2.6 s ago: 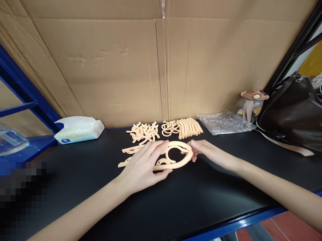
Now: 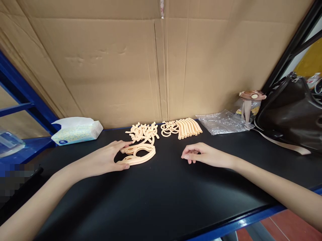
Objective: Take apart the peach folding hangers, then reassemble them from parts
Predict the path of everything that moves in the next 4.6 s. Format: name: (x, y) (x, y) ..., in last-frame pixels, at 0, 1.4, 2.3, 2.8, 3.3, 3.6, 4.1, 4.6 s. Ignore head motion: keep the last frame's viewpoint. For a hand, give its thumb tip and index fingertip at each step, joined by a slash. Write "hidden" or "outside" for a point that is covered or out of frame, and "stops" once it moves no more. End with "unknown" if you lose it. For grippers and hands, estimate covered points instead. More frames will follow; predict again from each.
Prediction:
long peach hanger arm: hidden hidden (195, 125) (195, 125) (197, 122) (190, 120) (178, 157) (176, 164)
long peach hanger arm: hidden hidden (193, 125) (193, 126) (195, 124) (189, 118) (179, 154) (177, 161)
left hand: (130, 164)/(131, 142) (163, 180)/(171, 158) (174, 169)/(180, 160) (174, 169)/(180, 160) (174, 169)/(180, 160) (173, 169)/(180, 161) (168, 158)/(174, 150) (169, 164)/(171, 164)
right hand: (185, 157)/(185, 161) (186, 153)/(182, 154) (197, 126)/(199, 122) (199, 126)/(200, 126) (203, 122)/(202, 119) (200, 124)/(197, 122) (188, 155)/(178, 153) (183, 169)/(182, 158)

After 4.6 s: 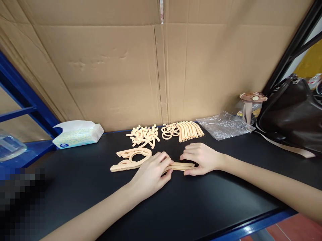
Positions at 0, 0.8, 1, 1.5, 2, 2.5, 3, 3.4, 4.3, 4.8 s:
peach hanger hook: hidden hidden (170, 127) (168, 127) (174, 154) (175, 157) stops
small wavy peach hanger extension: hidden hidden hidden hidden hidden hidden hidden hidden (151, 133) (164, 135)
right hand: (184, 174)/(183, 162) (174, 127)/(174, 128) (172, 127)/(172, 128) (172, 129)/(171, 131) (181, 157)/(181, 159) (179, 162)/(177, 160) (179, 158)/(175, 158) (179, 151)/(176, 152) (153, 133)/(153, 132) (173, 134)/(175, 134)

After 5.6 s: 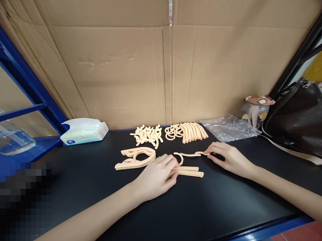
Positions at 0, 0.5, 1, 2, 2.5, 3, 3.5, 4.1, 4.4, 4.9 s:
small wavy peach hanger extension: hidden hidden hidden hidden (149, 129) (151, 129) (179, 128) (203, 154) (200, 154) (199, 154)
right hand: (210, 155)/(206, 155) (208, 155)/(206, 156) (174, 135)/(173, 134) (151, 131)/(152, 133) (152, 130)/(154, 132) (154, 130)/(157, 132) (187, 128)/(188, 129) (215, 156)/(213, 159) (211, 156)/(210, 158) (208, 155)/(205, 155)

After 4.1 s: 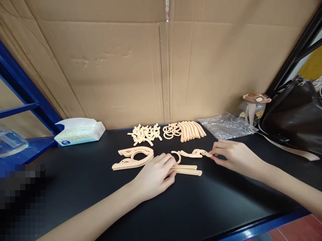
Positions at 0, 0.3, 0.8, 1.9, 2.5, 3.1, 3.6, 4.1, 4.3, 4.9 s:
peach hanger hook: (179, 157) (176, 156) (176, 156) (176, 156) (176, 156) (176, 156) (182, 149) (188, 149) (188, 150) (185, 147)
small wavy peach hanger extension: (201, 153) (198, 152) (197, 152) (196, 152) (196, 148) hidden hidden hidden hidden hidden
left hand: (173, 171)/(175, 171) (172, 169)/(173, 170) (172, 170)/(173, 170) (172, 170)/(174, 170) (172, 170)/(174, 170) (176, 171)/(177, 169) (176, 171)/(179, 169) (175, 163)/(178, 154) (175, 163)/(177, 161) (180, 173)/(169, 173)
right hand: (213, 154)/(211, 157) (209, 154)/(208, 156) (206, 153)/(203, 153) (201, 151)/(194, 152) (201, 147)/(196, 147) (185, 152)/(183, 151) (182, 148)/(184, 152) (188, 139)/(192, 148) (188, 141)/(192, 151) (183, 149)/(186, 158)

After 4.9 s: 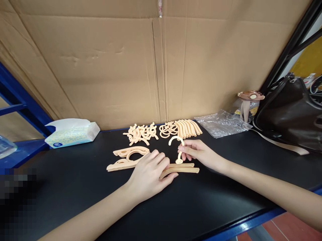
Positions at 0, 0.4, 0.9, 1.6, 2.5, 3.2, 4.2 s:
long peach hanger arm: (179, 170) (181, 173) (178, 166) (166, 169) (168, 170) (168, 168) (170, 171)
left hand: (176, 172)/(165, 172) (172, 176)/(168, 175) (170, 160)/(171, 159) (170, 165)/(166, 174) (171, 170)/(167, 175) (171, 168)/(172, 171) (173, 172)/(177, 165)
right hand: (178, 148)/(182, 156) (178, 147)/(182, 156) (181, 142)/(184, 151) (179, 147)/(183, 155) (180, 146)/(177, 146) (180, 148)/(175, 143) (179, 150)/(180, 143)

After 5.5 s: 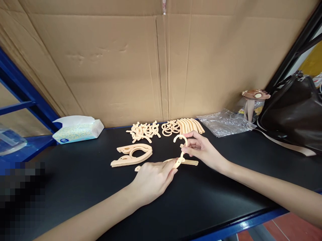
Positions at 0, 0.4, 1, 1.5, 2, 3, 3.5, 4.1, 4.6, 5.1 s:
long peach hanger arm: (172, 168) (172, 168) (153, 174) (157, 172) (155, 173) (156, 176) stops
peach hanger hook: (185, 144) (184, 145) (166, 144) (163, 143) (168, 142) (173, 149) (173, 147) (173, 146) (170, 148) (171, 148)
left hand: (175, 169)/(179, 162) (174, 168)/(178, 163) (172, 161)/(167, 167) (173, 155)/(169, 161) (170, 152)/(173, 157) (174, 159)/(177, 164) (175, 161)/(175, 165) (174, 158)/(178, 163) (173, 160)/(177, 164) (174, 162)/(178, 165)
right hand: (182, 149)/(184, 140) (181, 151)/(184, 142) (178, 161)/(173, 156) (185, 153)/(183, 158) (178, 160)/(186, 163) (177, 166)/(188, 161) (177, 168)/(189, 165) (177, 168)/(191, 167) (176, 168)/(190, 164) (176, 167)/(189, 162)

